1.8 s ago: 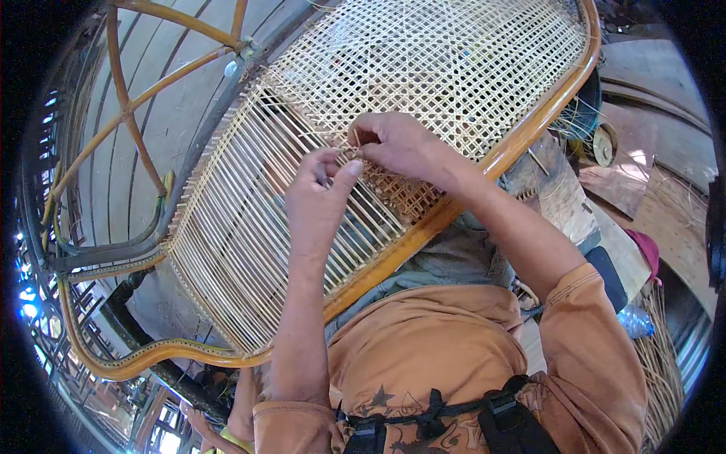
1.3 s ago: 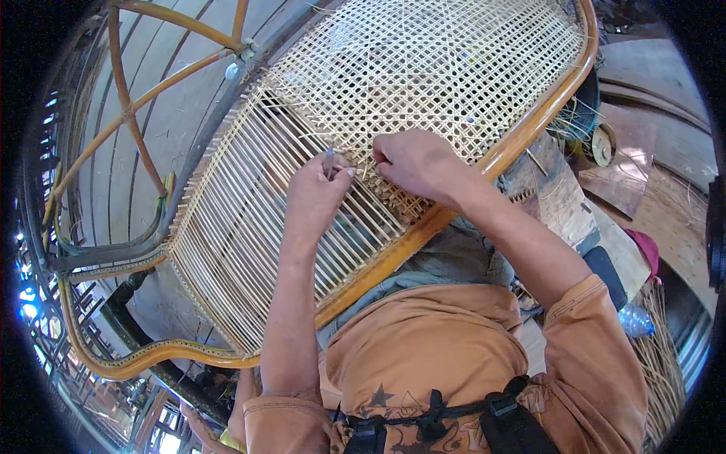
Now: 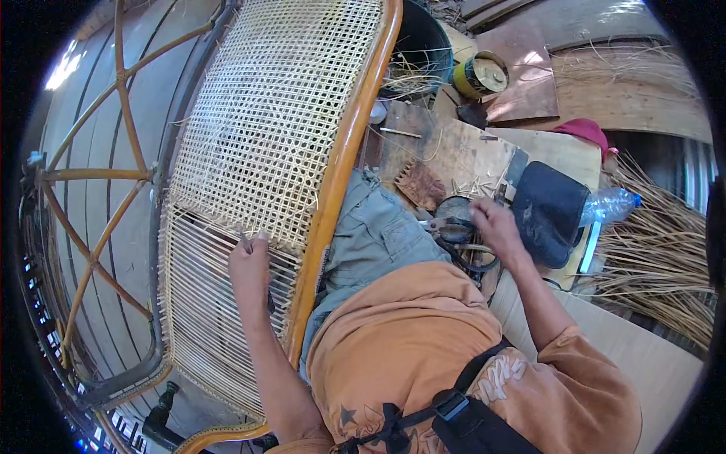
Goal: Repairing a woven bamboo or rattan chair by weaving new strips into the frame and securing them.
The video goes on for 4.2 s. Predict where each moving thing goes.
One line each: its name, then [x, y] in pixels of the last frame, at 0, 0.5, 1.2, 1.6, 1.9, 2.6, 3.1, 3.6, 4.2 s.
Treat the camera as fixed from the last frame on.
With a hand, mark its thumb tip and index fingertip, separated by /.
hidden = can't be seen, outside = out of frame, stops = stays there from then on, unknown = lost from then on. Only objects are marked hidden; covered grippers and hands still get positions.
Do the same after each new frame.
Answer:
small metal weaving knife: [246, 244] [238, 262] [269, 270] [269, 291] [253, 268] [261, 262] [290, 305] [313, 309] [306, 295]
pliers with tan handles: hidden [492, 216] [494, 218] [489, 225] [462, 252] [331, 264] [326, 253] [330, 235] [321, 214]
left hand: [261, 233]/[262, 256] [247, 249]/[255, 265] [280, 267]/[285, 271] [277, 280]/[283, 281] [266, 263]/[271, 268] [268, 254]/[272, 262] [298, 289]/[306, 296] [323, 301]/[329, 301] [318, 293]/[325, 297]
right hand: [472, 211]/[472, 206] [467, 253]/[462, 246] [472, 257]/[475, 250] [482, 242]/[479, 234] [466, 254]/[453, 244] [360, 283]/[352, 288] [360, 272]/[353, 281] [347, 244]/[346, 229] [337, 228]/[331, 203]

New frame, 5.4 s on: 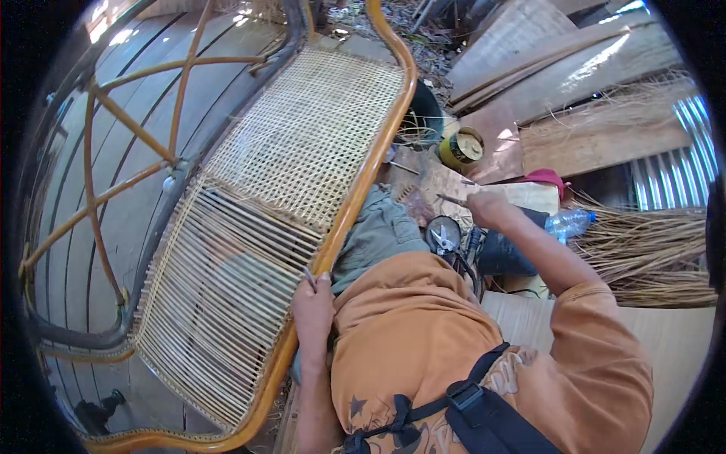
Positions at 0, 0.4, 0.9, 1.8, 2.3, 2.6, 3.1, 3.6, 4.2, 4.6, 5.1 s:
small metal weaving knife: [311, 279] [302, 281] [314, 276] [318, 270] [321, 271] [321, 269] [328, 272] [317, 281] [306, 294] [258, 222] [272, 184]
pliers with tan handles: [463, 202] [476, 218] [367, 201] [316, 213] [319, 211] [315, 209] [294, 206] [430, 185] [474, 224] [409, 200] [320, 198]
left hand: [323, 275]/[327, 288] [316, 276]/[322, 287] [325, 273]/[330, 287] [330, 269]/[326, 277] [332, 271]/[330, 279] [332, 270]/[329, 274] [335, 270]/[333, 280] [324, 276]/[326, 287] [316, 281]/[316, 297] [265, 221]/[260, 222] [281, 192]/[273, 196]
right hand: [473, 209]/[474, 209] [484, 230]/[483, 225] [383, 211]/[381, 193] [326, 219]/[339, 206] [324, 216]/[340, 203] [333, 221]/[332, 202] [319, 202]/[321, 198] [446, 195]/[451, 189] [488, 234]/[485, 233] [426, 209]/[423, 204] [339, 197]/[332, 188]

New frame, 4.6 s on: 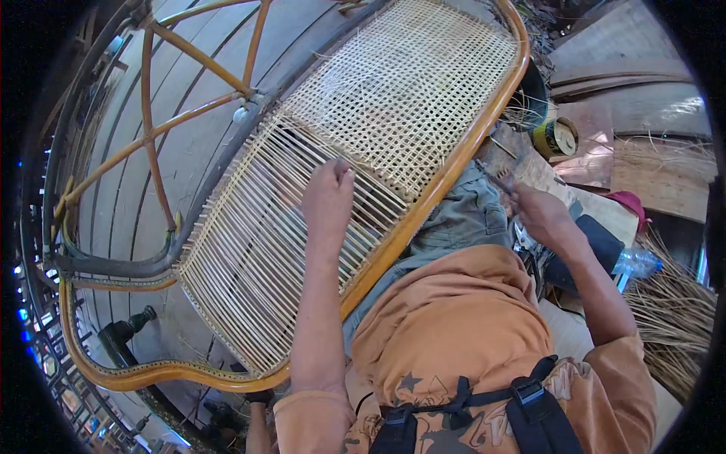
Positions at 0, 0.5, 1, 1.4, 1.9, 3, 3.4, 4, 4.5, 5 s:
small metal weaving knife: [339, 171] [362, 132] [358, 130] [359, 131] [349, 134] [352, 172] [346, 179] [345, 172] [344, 175] [368, 188]
pliers with tan handles: [506, 187] [409, 159] [385, 157] [372, 155] [349, 158] [554, 224] [554, 224] [555, 225] [555, 236] [559, 235]
left hand: [347, 172]/[341, 171] [370, 143]/[360, 145] [368, 142]/[357, 143] [367, 144]/[358, 147] [361, 142]/[352, 152] [373, 172]/[356, 197] [361, 177]/[351, 194] [353, 173]/[348, 163] [356, 175]/[349, 178] [375, 184]/[369, 180]
right hand: [521, 203]/[518, 197] [435, 164]/[428, 152] [408, 156]/[404, 141] [399, 147]/[402, 144] [386, 151]/[382, 145] [550, 233]/[556, 232] [550, 235]/[558, 235] [553, 238]/[558, 236] [553, 253]/[555, 246] [553, 251]/[558, 245]

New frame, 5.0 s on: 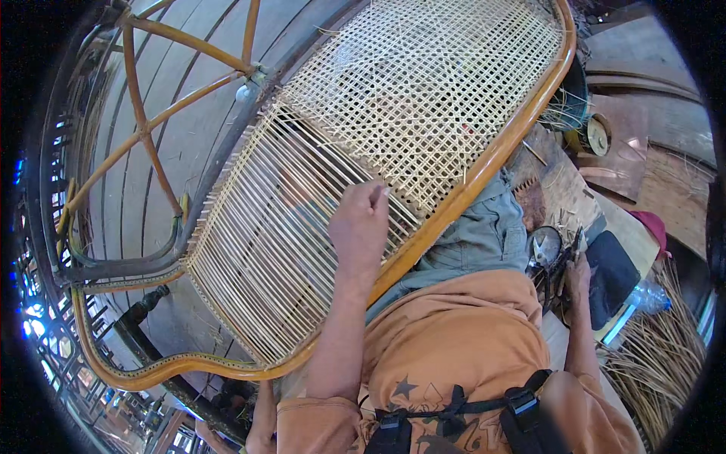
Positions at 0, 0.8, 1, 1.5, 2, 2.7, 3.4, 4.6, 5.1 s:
small metal weaving knife: [375, 197] [379, 209] [363, 207] [354, 200] [379, 185] [403, 214] [399, 215] [384, 211] [404, 209]
left hand: [383, 193]/[377, 188] [387, 204]/[385, 191] [374, 197]/[377, 179] [365, 197]/[368, 175] [382, 189]/[378, 177] [391, 211]/[390, 195] [389, 210]/[390, 195] [379, 210]/[384, 193] [392, 208]/[394, 192]
right hand: [568, 260]/[574, 253] [572, 256]/[582, 245] [564, 217]/[569, 202] [384, 185]/[381, 176] [396, 161]/[397, 157] [388, 156]/[385, 150] [397, 165]/[392, 162] [544, 256]/[546, 249] [545, 274]/[545, 264]

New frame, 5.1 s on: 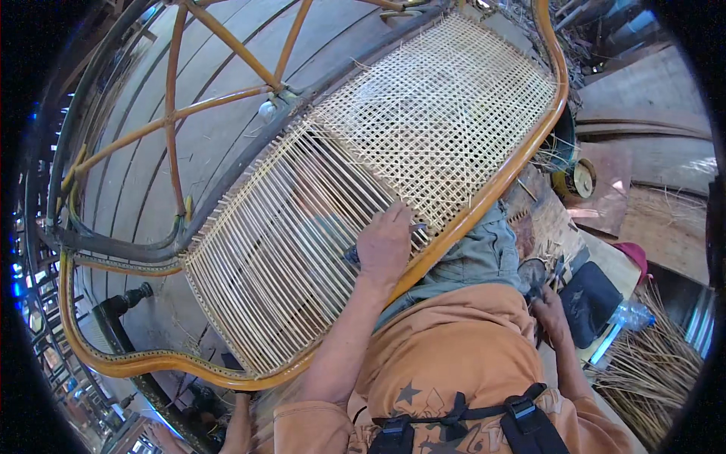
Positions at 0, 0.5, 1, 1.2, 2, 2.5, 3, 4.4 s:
small metal weaving knife: [415, 228] [413, 238] [415, 243] [415, 245] [389, 215] [378, 207] [379, 202] [394, 184]
black-handled scissors: [535, 291] [491, 251] [469, 229] [470, 234] [529, 286] [529, 295] stops
short rattan peg: hidden hidden hidden hidden hidden hidden [551, 192] [419, 193]
left hand: [404, 227]/[408, 212] [403, 231]/[406, 218] [403, 234]/[404, 222] [404, 236]/[403, 222] [387, 219]/[392, 204] [386, 207]/[385, 200] [393, 201]/[388, 198] [398, 193]/[393, 195]
right hand: [534, 299]/[534, 291] [479, 237]/[485, 264] [412, 219]/[445, 238] [413, 224]/[431, 235] [520, 265]/[532, 255] [534, 223]/[537, 213] [552, 204]/[551, 198] [443, 195]/[435, 187]

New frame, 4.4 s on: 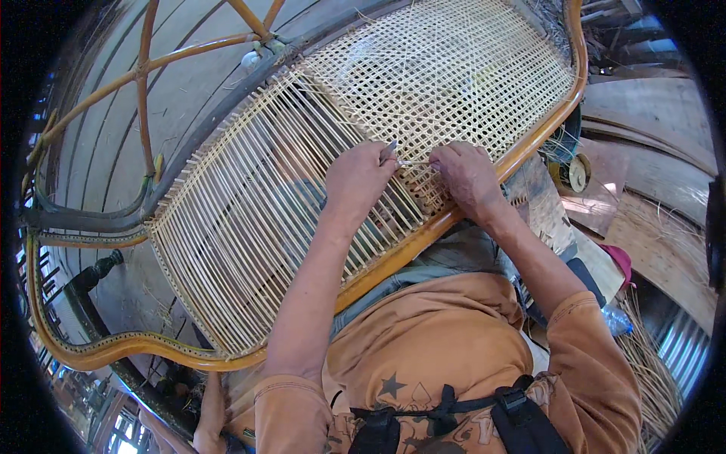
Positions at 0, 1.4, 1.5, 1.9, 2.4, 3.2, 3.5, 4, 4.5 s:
small metal weaving knife: [388, 151] [381, 141] [381, 138] [361, 149] [350, 178] [356, 175] [355, 179] [372, 157] [373, 156]
left hand: [392, 162]/[385, 163] [393, 155]/[384, 147] [392, 150]/[383, 145] [374, 152]/[366, 154] [361, 178]/[355, 183] [362, 178]/[353, 173] [364, 180]/[355, 174] [375, 168]/[365, 170] [380, 167]/[365, 170]
right hand: [442, 170]/[435, 159] [531, 166]/[530, 156] [487, 160]/[484, 148] [394, 147]/[391, 141] [398, 168]/[392, 165] [399, 162]/[399, 157] [401, 165]/[391, 155] [395, 141]/[403, 138] [399, 159]/[398, 147]

